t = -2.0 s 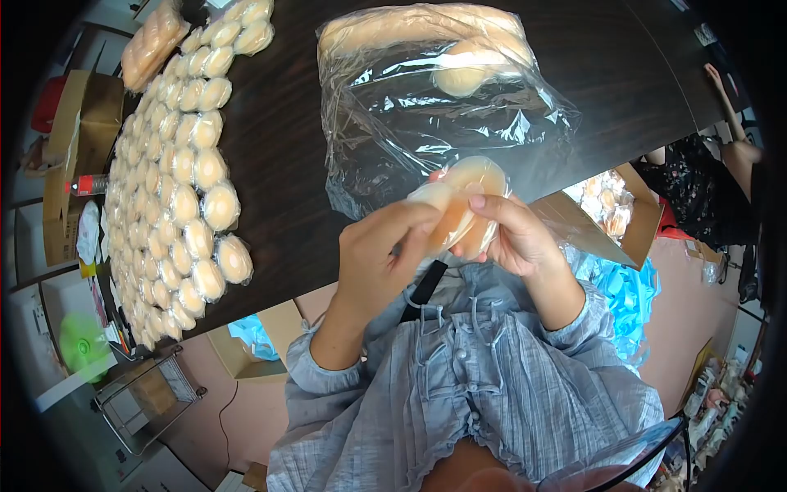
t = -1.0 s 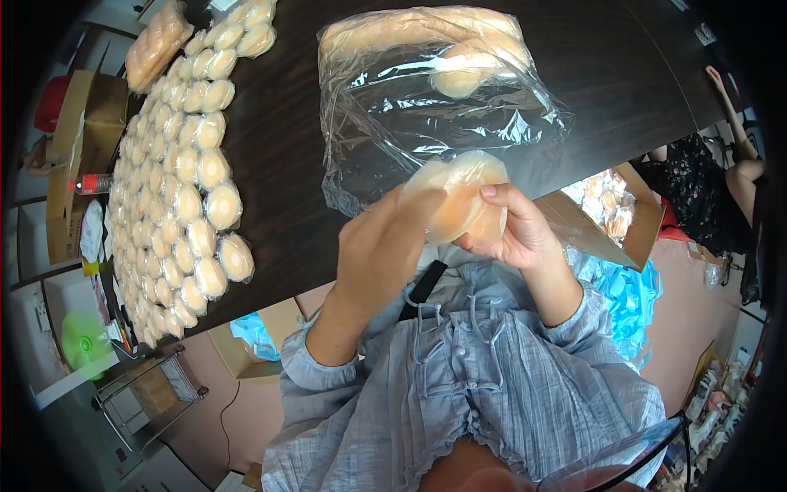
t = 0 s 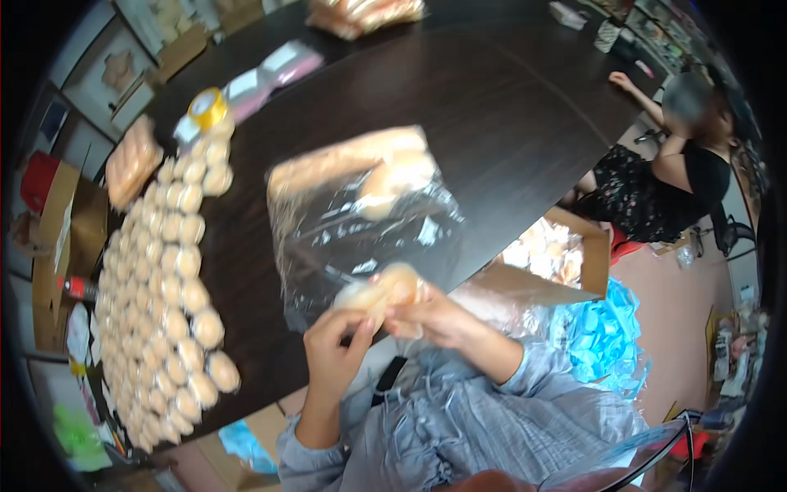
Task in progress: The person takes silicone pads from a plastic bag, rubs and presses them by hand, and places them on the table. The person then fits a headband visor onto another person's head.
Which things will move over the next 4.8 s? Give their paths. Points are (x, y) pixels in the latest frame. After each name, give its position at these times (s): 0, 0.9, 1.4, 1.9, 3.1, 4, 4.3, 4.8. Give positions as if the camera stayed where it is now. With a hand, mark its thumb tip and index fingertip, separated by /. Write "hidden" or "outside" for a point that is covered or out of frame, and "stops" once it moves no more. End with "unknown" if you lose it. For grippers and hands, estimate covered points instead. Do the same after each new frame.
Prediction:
stack of beige silicone pads: (359, 299) (369, 299) (366, 302) (356, 302) (370, 305) (362, 306) (354, 312) (335, 324)
stack of beige silicone pads: (400, 289) (410, 298) (409, 299) (398, 298) (396, 320) (392, 314) (383, 323) (378, 329)
left hand: (371, 330)/(367, 326) (378, 324)/(382, 302) (373, 338)/(384, 321) (367, 335)/(375, 316) (375, 330)/(379, 317) (375, 334)/(374, 322) (374, 345)/(369, 330) (351, 347)/(339, 328)
right hand: (391, 314)/(377, 282) (403, 301)/(385, 301) (403, 297)/(386, 307) (408, 290)/(382, 293) (401, 291)/(377, 310) (397, 279)/(377, 284) (388, 287)/(369, 300) (384, 317)/(364, 307)

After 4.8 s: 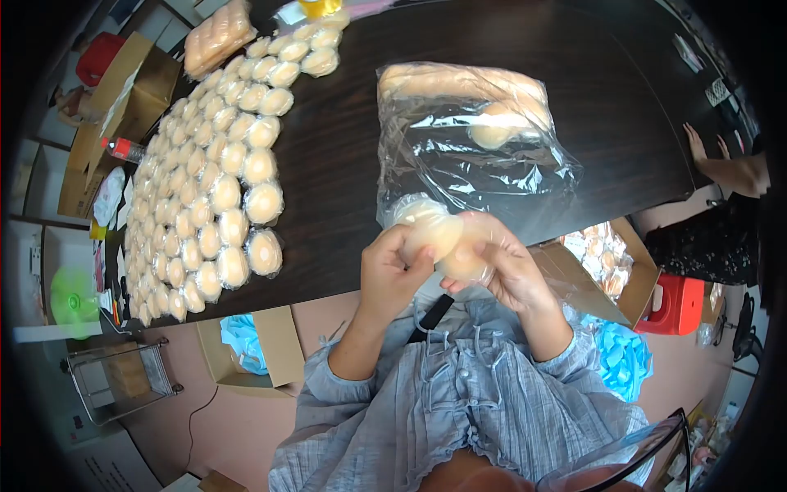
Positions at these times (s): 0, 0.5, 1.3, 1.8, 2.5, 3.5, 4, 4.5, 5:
stack of beige silicone pads: (427, 230) (403, 257) (317, 90) (308, 84) stops
stack of beige silicone pads: (471, 250) (451, 283) (412, 231) (409, 227) hidden (407, 219) (405, 226) (412, 236) hidden
black plastic visor: hidden hidden hidden hidden (104, 287) (120, 184) (176, 64) (623, 96) (749, 341)
left hand: (435, 260)/(431, 235) (403, 276)/(387, 239) (313, 108)/(312, 92) (315, 91)/(312, 88) (124, 289)/(122, 287) (121, 289)/(130, 286) (135, 122)/(130, 115) (571, 98)/(568, 81) (734, 346)/(737, 340)
right hand: (484, 238)/(463, 222) (454, 280)/(431, 220) (422, 232)/(397, 201) (423, 230)/(396, 202) (428, 222)/(423, 218) (415, 209)/(407, 205) (412, 226)/(393, 207) (419, 232)/(398, 217) (497, 284)/(508, 243)

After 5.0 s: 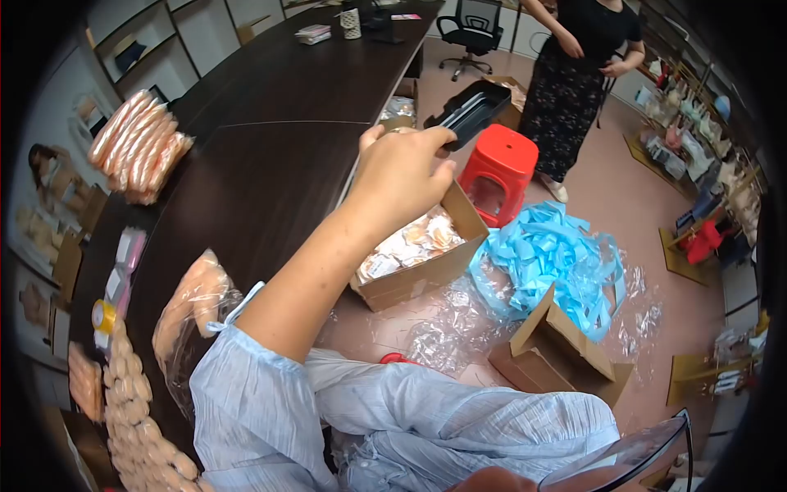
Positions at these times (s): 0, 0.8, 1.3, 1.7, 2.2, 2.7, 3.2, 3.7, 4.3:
stack of beige silicone pads: hidden hidden hidden hidden hidden hidden (309, 402) (267, 412) (255, 413)
black plastic visor: (471, 112) (510, 166) (472, 163) (332, 164) (328, 151) (327, 154) (327, 154) (327, 154) hidden
left hand: (438, 163)/(441, 150) (484, 172)/(482, 173) (443, 179)/(441, 182) (328, 184)/(328, 182) (329, 189)/(322, 168) (341, 272)/(329, 228) (324, 423)/(309, 406) (270, 439)/(266, 434) (256, 429)/(245, 416)
right hand: (244, 412)/(223, 391) (292, 420)/(271, 403) (290, 429)/(270, 416) (285, 425)/(265, 417) (288, 420)/(270, 416) (296, 415)/(280, 412) (303, 393)/(291, 392) (275, 408)/(250, 400) (271, 417)/(243, 403)

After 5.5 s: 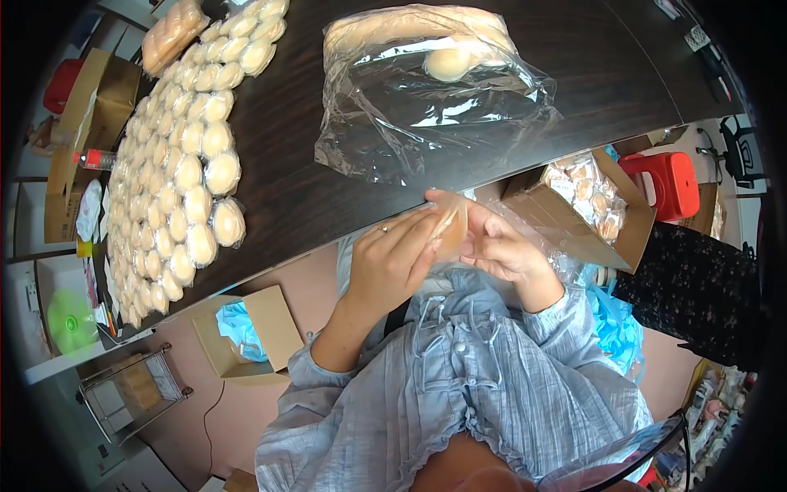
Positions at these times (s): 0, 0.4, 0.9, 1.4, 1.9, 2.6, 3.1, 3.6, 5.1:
stack of beige silicone pads: (448, 226) (452, 226) (452, 231) (432, 238) (281, 198) hidden hidden hidden hidden
left hand: (427, 247)/(436, 221) (434, 241)/(442, 215) (437, 251)/(447, 235) (430, 256)/(434, 237) (299, 216)/(276, 188) (500, 103)/(510, 82) unknown
right hand: (474, 253)/(432, 197) (479, 253)/(437, 189) (481, 258)/(437, 200) (456, 265)/(418, 207) (432, 182)/(406, 141) (660, 148)/(649, 126) unknown

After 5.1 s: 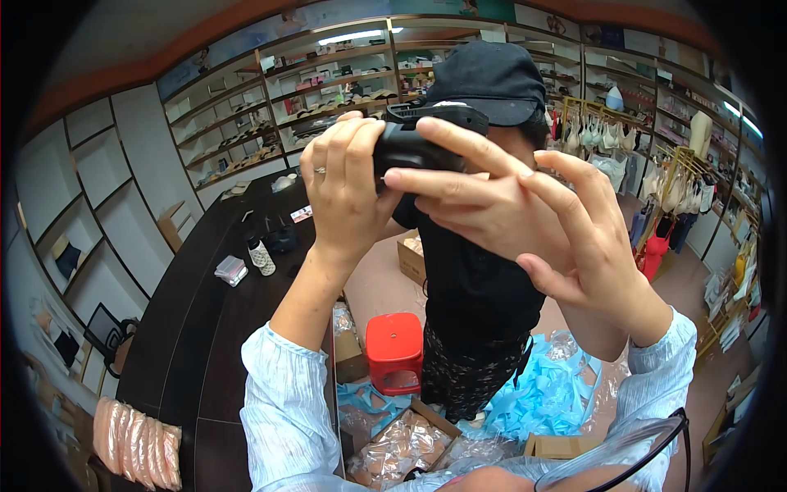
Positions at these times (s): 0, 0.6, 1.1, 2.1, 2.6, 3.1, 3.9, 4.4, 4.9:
black plastic visor: (416, 151) (279, 211) (346, 250) (404, 179) (416, 154) (425, 135) (435, 122) (435, 122) (453, 129)
left hand: (395, 167)/(386, 124) (319, 248)/(287, 190) (363, 284)/(328, 224) (386, 190)/(350, 166) (409, 173)/(369, 144) (414, 156)/(370, 129) (379, 146)/(381, 106) (376, 140)/(382, 106) (402, 407)/(407, 390)
right hand: (533, 244)/(529, 176) (522, 212)/(507, 178) (456, 230)/(440, 207) (453, 172)/(426, 149) (464, 165)/(429, 129) (430, 170)/(416, 123) (433, 159)/(419, 120) (446, 162)/(435, 114) (449, 453)/(443, 448)

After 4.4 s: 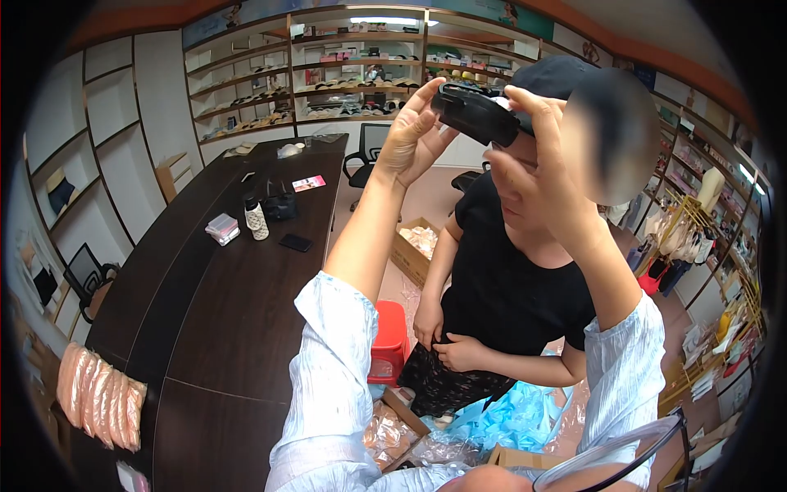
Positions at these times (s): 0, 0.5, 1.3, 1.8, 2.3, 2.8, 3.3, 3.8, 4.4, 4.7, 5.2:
black plastic visor: (475, 114) (490, 126) hidden hidden hidden hidden hidden hidden hidden hidden hidden
left hand: (430, 113)/(440, 83) (386, 399)/(393, 381) outside outside outside outside outside outside outside outside outside
right hand: (507, 151)/(511, 101) (428, 452)/(423, 447) outside outside outside outside outside outside outside outside outside

